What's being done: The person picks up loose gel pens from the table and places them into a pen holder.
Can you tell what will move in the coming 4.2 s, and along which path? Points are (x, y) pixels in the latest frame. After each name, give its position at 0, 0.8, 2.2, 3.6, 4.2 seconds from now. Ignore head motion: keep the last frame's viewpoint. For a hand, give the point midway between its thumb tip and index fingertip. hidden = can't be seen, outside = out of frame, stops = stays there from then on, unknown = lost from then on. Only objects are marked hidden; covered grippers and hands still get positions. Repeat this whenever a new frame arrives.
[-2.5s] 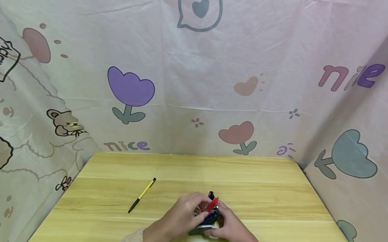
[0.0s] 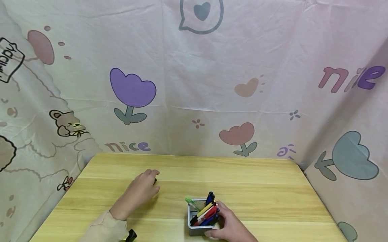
yellow and black gel pen: (144, 195) (144, 194) (163, 179) (201, 194) (205, 206)
left hand: (153, 182) (140, 191) (160, 177) (199, 195) (205, 209)

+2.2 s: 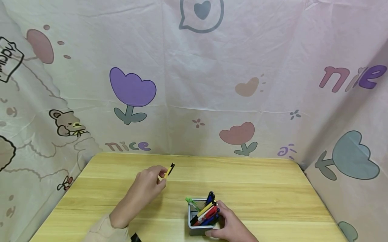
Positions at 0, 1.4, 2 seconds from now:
yellow and black gel pen: (163, 179) (201, 195) (206, 206)
left hand: (160, 177) (199, 195) (205, 209)

